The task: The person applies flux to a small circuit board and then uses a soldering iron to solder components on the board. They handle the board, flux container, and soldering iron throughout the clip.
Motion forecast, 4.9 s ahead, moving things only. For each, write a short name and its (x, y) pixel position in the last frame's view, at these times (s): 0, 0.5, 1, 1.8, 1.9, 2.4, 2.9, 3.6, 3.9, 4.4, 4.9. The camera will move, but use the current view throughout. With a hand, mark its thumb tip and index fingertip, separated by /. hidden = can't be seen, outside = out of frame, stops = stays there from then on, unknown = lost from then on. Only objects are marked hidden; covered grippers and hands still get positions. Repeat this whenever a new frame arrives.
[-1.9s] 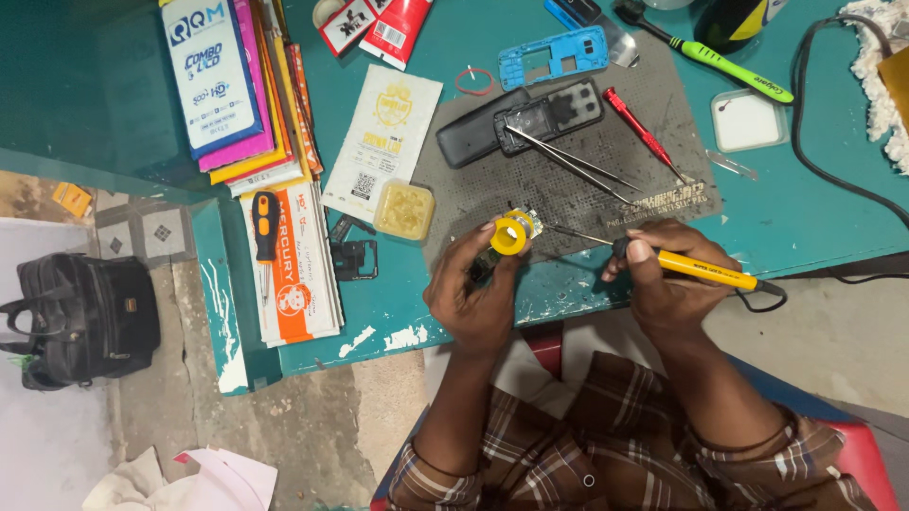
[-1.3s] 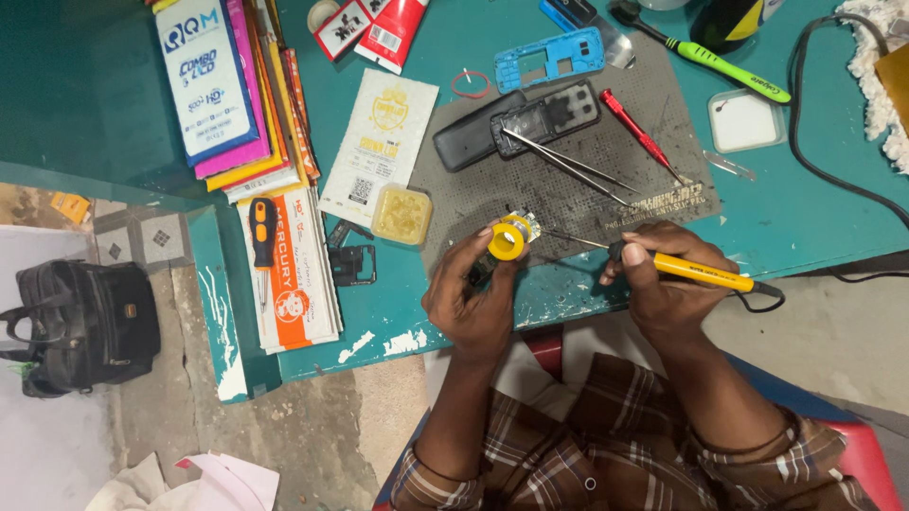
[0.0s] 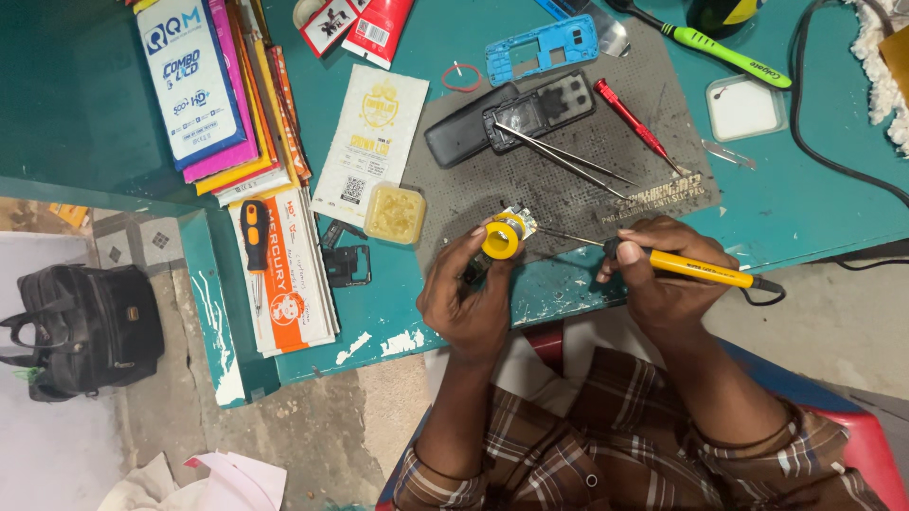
yellow solder wire spool: (503, 238) (502, 239) (503, 239) (337, 120) (349, 124) (352, 138) stops
small green phone circuit board: (500, 247) (499, 247) (500, 249) (495, 239) (495, 239) (497, 237) (497, 241) (501, 240) (498, 251) (514, 261) (496, 252)
yellow-handled soldering iron: (653, 258) (652, 259) (658, 256) (675, 233) (674, 233) (676, 235) (679, 231) (708, 223) (716, 219) (737, 212) (621, 307)
left hand: (506, 248)/(481, 231) (508, 247)/(481, 230) (509, 247)/(482, 230) (353, 132)/(319, 96) (366, 134)/(333, 93) (469, 253)/(438, 220) (494, 268)/(468, 239) (494, 258)/(475, 231) (499, 261)/(484, 271) (521, 273)/(505, 257) (500, 267)/(483, 232)
right hand: (626, 245)/(626, 241) (625, 244)/(626, 240) (634, 243)/(632, 238) (660, 221)/(658, 224) (657, 221)/(656, 224) (662, 225)/(657, 229) (668, 216)/(661, 217) (708, 209)/(694, 209) (717, 205)/(703, 204) (735, 202)/(724, 195) (587, 287)/(604, 280)

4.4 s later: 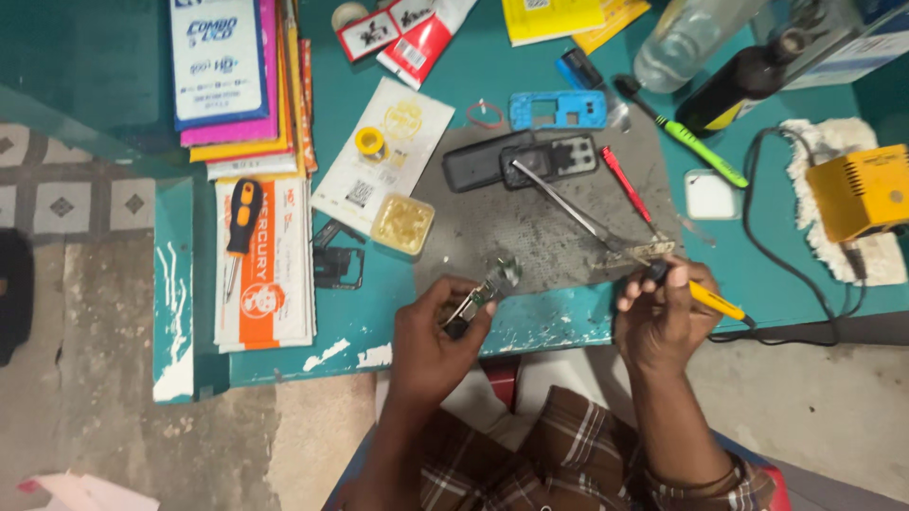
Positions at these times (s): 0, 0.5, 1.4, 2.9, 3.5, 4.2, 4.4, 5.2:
small green phone circuit board: (479, 295) (463, 283) (466, 294) (452, 290) (471, 304) (471, 301) (469, 298) (501, 81)
yellow-handled soldering iron: (680, 282) (584, 350) (580, 349) (662, 397) (577, 361) (562, 348) (555, 344) (772, 257)
left hand: (491, 307)/(476, 289) (473, 297)/(459, 261) (477, 305)/(462, 268) (464, 299)/(444, 261) (479, 315)/(462, 270) (482, 309)/(468, 267) (481, 307)/(467, 264) (526, 118)/outside
right hand: (681, 273)/(671, 267) (553, 328)/(572, 323) (541, 321)/(559, 314) (663, 386)/(647, 379) (542, 338)/(556, 326) (537, 325)/(540, 311) (532, 324)/(538, 310) (714, 203)/(732, 165)

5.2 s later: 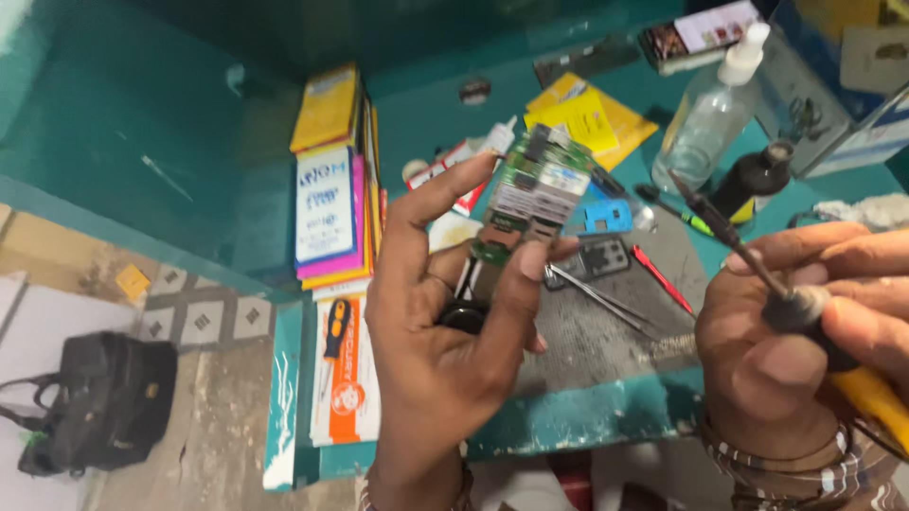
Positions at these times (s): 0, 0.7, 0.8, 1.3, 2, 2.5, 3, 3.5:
small green phone circuit board: (523, 216) (498, 441) (498, 482) outside (515, 385) (529, 376) (542, 368) (559, 376)
yellow-handled soldering iron: (824, 341) (704, 498) outside outside (751, 370) (747, 365) (716, 369) (714, 358)
left hand: (532, 251)/(483, 174) (513, 448)/(472, 401) (507, 490)/(469, 439) outside/(464, 469) (525, 404)/(478, 351) (399, 469)/(328, 413) (551, 375)/(528, 332) (568, 385)/(551, 343)
right hand: (747, 291)/(760, 254) (711, 498)/(731, 476) (674, 503)/(687, 483) outside (729, 347)/(729, 337) (730, 348)/(726, 340) (695, 352)/(700, 343) (694, 347)/(698, 333)

